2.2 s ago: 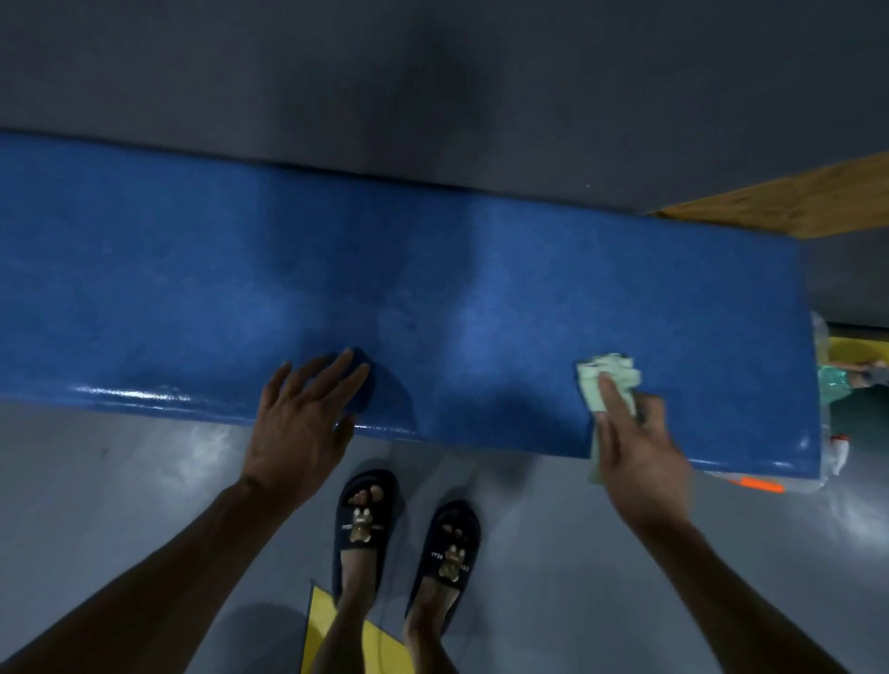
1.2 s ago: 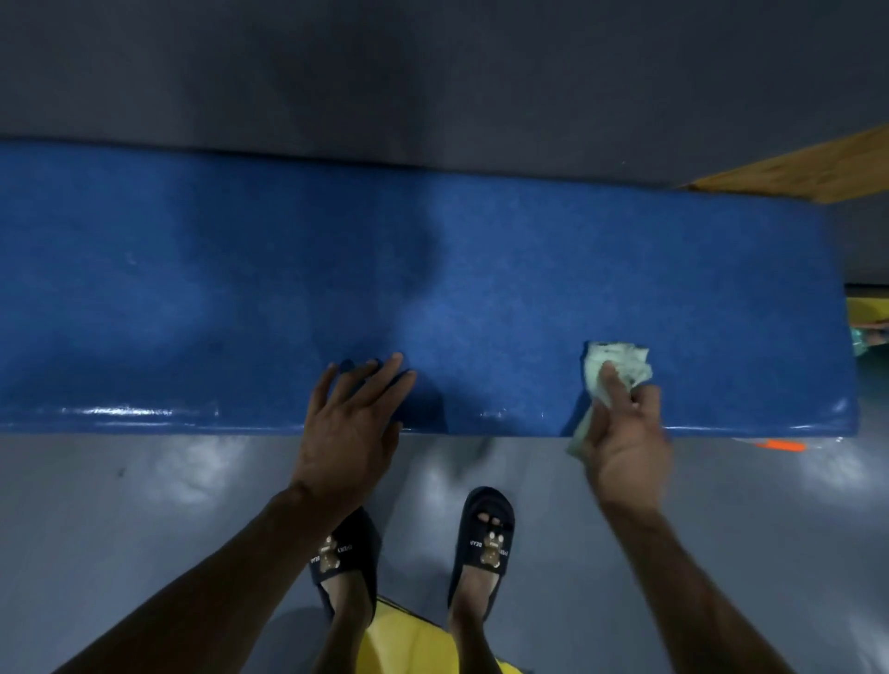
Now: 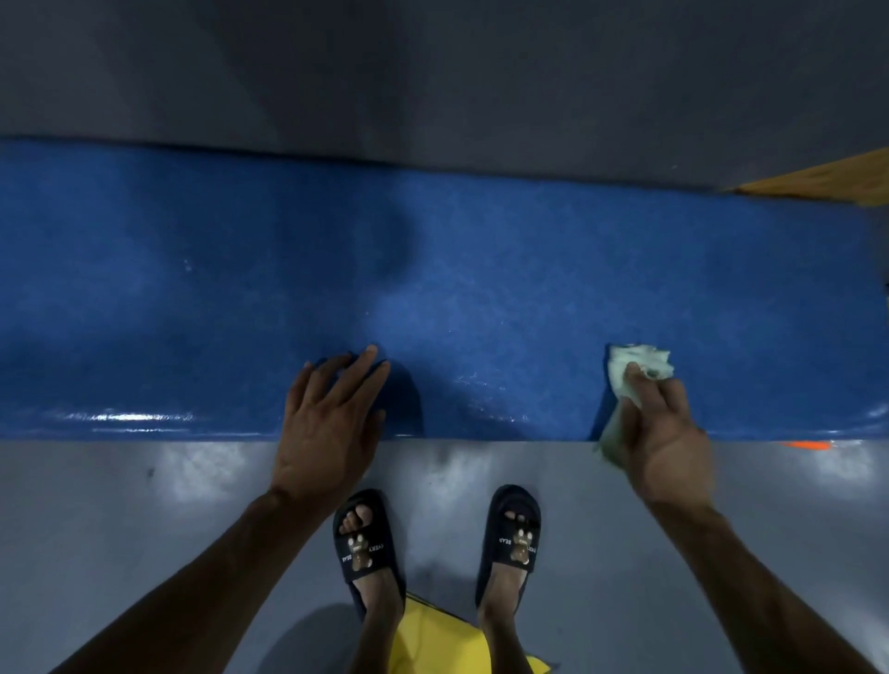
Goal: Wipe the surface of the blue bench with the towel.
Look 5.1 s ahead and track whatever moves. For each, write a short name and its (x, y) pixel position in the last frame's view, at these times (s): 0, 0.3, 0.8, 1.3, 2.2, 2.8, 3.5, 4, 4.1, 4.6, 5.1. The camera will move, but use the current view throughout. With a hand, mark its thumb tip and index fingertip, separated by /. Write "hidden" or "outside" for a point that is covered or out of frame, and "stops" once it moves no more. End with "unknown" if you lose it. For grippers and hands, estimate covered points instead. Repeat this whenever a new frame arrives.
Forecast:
light green towel: (635, 375) (452, 369) (591, 372) (533, 361) (557, 372) (605, 341) (585, 285) (563, 255) (584, 253) (579, 226) (443, 226)
left hand: (376, 409)/(378, 366) (368, 401)/(377, 359) (366, 403)/(373, 350) (361, 406)/(360, 342) (365, 407)/(363, 346) (365, 411)/(364, 345) (368, 413)/(365, 336) (372, 396)/(373, 309) (374, 394)/(374, 308) (377, 395)/(377, 304) (373, 370)/(374, 281)
right hand: (626, 400)/(635, 374) (432, 412)/(439, 374) (571, 400)/(587, 371) (529, 405)/(533, 358) (530, 406)/(551, 368) (591, 365)/(606, 343) (583, 314)/(587, 289) (570, 284)/(566, 251) (580, 281)/(587, 256) (580, 250)/(580, 226) (460, 269)/(441, 225)

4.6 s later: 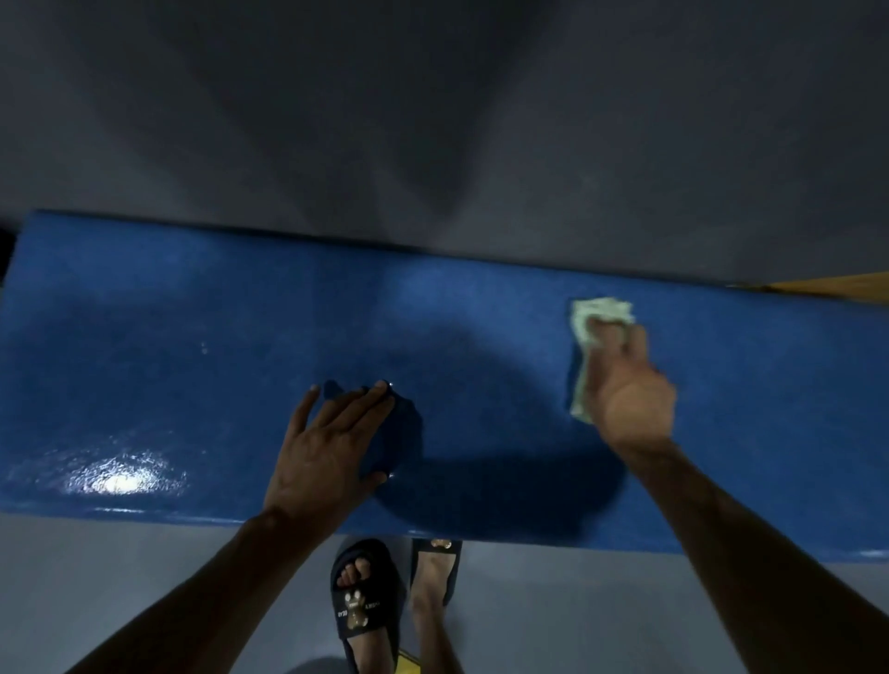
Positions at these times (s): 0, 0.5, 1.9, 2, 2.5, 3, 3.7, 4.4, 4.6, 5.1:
light green towel: (597, 328) (457, 320) (440, 271) (466, 278) (570, 274) (602, 282) (527, 274) (492, 269) (354, 252) (483, 272)
left hand: (379, 489)/(386, 396) (377, 466)/(384, 376) (385, 438)/(382, 346) (385, 438)/(385, 345) (384, 436)/(384, 341) (385, 438)/(384, 344) (330, 421)/(327, 328) (318, 421)/(314, 337) stops
right hand: (597, 353)/(599, 326) (472, 364)/(456, 319) (441, 310)/(432, 284) (479, 303)/(465, 281) (554, 296)/(565, 271) (599, 291)/(609, 276) (518, 280)/(531, 264) (490, 284)/(499, 269) (352, 291)/(351, 269) (479, 281)/(494, 272)

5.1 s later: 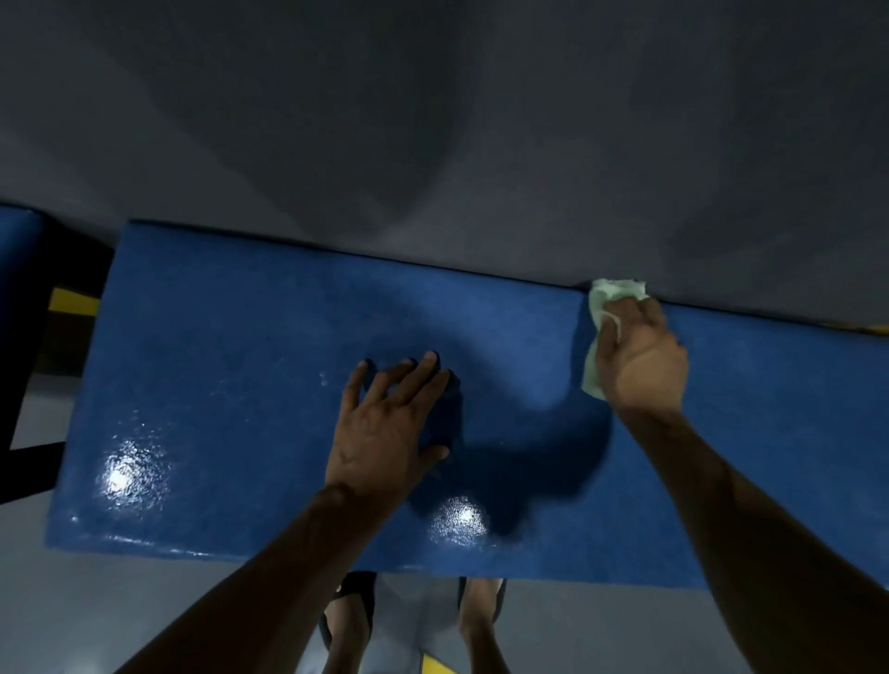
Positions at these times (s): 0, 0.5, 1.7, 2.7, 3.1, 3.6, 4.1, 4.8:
light green towel: (611, 310) (578, 307) (483, 399) (609, 452) (565, 459) (480, 489) (522, 496) (526, 515)
left hand: (441, 455)/(438, 371) (439, 454)/(438, 370) (443, 450)/(435, 369) (436, 452)/(437, 364) (434, 454)/(439, 369) (435, 448)/(439, 366) (424, 479)/(432, 425) (357, 569)/(352, 499)
right hand: (612, 321)/(618, 310) (576, 324)/(573, 298) (470, 438)/(472, 417) (580, 477)/(588, 461) (560, 495)/(561, 471) (484, 526)/(474, 504) (505, 533)/(511, 518) (507, 540)/(512, 531)

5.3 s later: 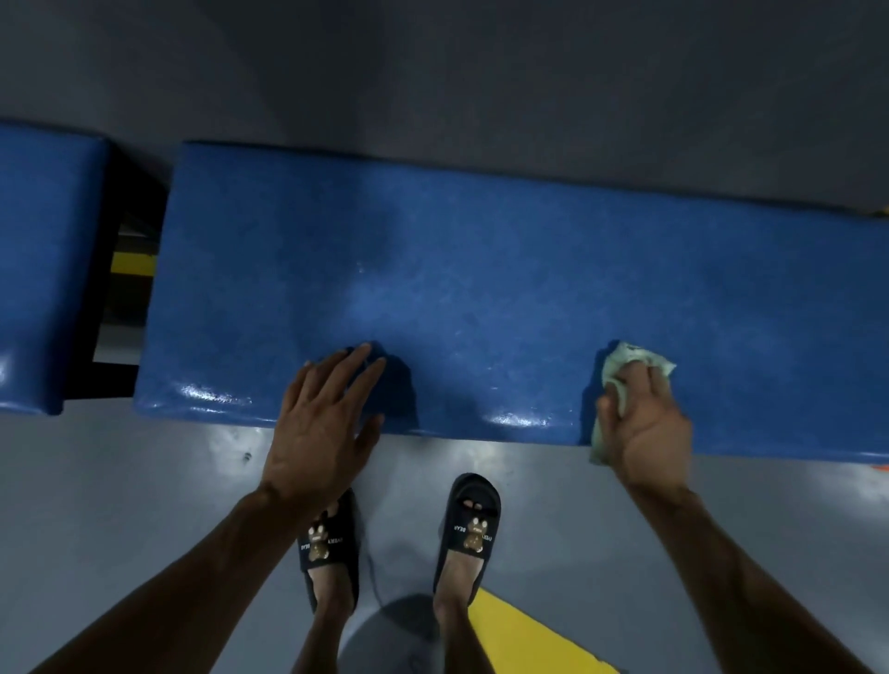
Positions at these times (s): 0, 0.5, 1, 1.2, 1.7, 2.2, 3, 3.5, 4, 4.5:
light green towel: (631, 374) (579, 384) (425, 377) (536, 371) (381, 372) (520, 371) (468, 355) (495, 352) (318, 369) (324, 336)
left hand: (379, 414)/(374, 361) (351, 416)/(352, 364) (337, 416)/(340, 363) (334, 409)/(337, 358) (313, 403)/(321, 354) (301, 394)/(324, 356) (252, 372)/(266, 333) (252, 379)/(266, 337) stops
right hand: (607, 391)/(619, 385) (565, 397)/(594, 374) (408, 397)/(432, 386) (526, 390)/(549, 380) (365, 401)/(386, 384) (500, 394)/(521, 388) (447, 377)/(475, 375) (493, 371)/(516, 363) (320, 398)/(341, 377) (312, 365)/(334, 348)

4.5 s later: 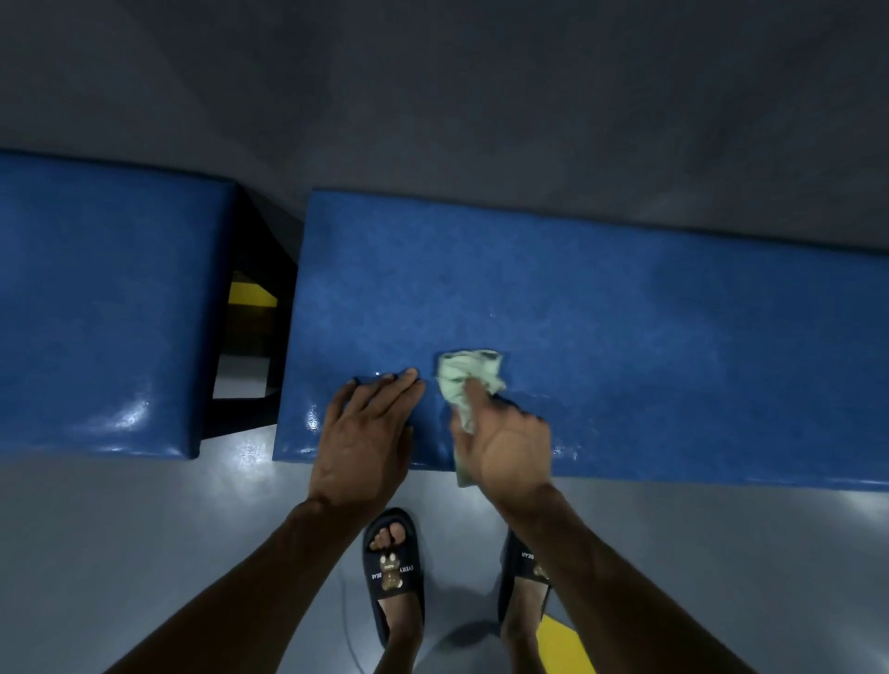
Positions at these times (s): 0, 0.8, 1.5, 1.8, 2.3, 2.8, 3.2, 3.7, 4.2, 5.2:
light green towel: (467, 382) (484, 351) (482, 305) (577, 280) (618, 258) (487, 241) (628, 230) (498, 219) (493, 220) (534, 223)
left hand: (406, 428)/(412, 384) (419, 370)/(412, 322) (416, 379)/(410, 310) stops
right hand: (458, 411)/(474, 393) (490, 380)/(500, 362) (487, 330)/(497, 316) (567, 295)/(579, 296) (615, 267)/(630, 270) (487, 257)/(501, 246) (638, 231)/(650, 216) (508, 236)/(498, 227) (495, 219)/(500, 225) (538, 226)/(545, 223)

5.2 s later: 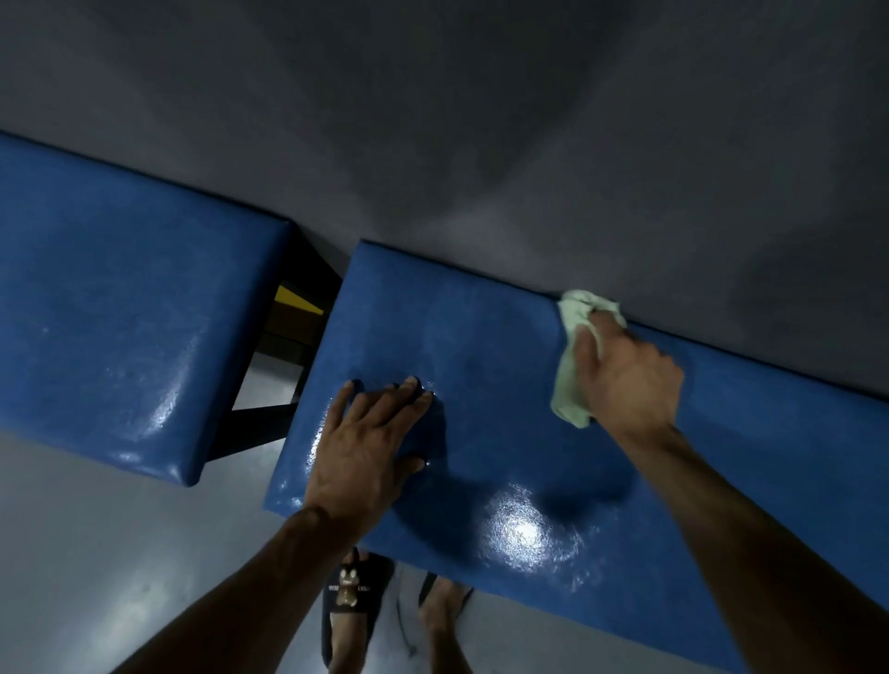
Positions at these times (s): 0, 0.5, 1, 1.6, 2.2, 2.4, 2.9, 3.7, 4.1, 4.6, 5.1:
light green towel: (583, 328) (523, 304) (571, 323) (513, 303) (406, 272) (545, 320) (410, 312) (441, 372) (447, 389) (518, 421) (560, 466)
left hand: (419, 467)/(423, 392) (415, 467)/(420, 390) (391, 438)/(399, 369) (348, 406)/(352, 354) (349, 409)/(356, 356) (348, 407)/(357, 355) (351, 406)/(358, 356) (349, 404)/(360, 356) (342, 404)/(353, 355) (317, 420)/(341, 377) (302, 447)/(328, 404)
right hand: (587, 334)/(597, 330) (527, 320)/(528, 319) (569, 326)/(586, 327) (518, 305)/(528, 287) (412, 309)/(409, 282) (552, 336)/(561, 328) (407, 350)/(409, 330) (442, 409)/(447, 384) (431, 411)/(447, 383) (494, 434)/(520, 418) (556, 482)/(575, 476)

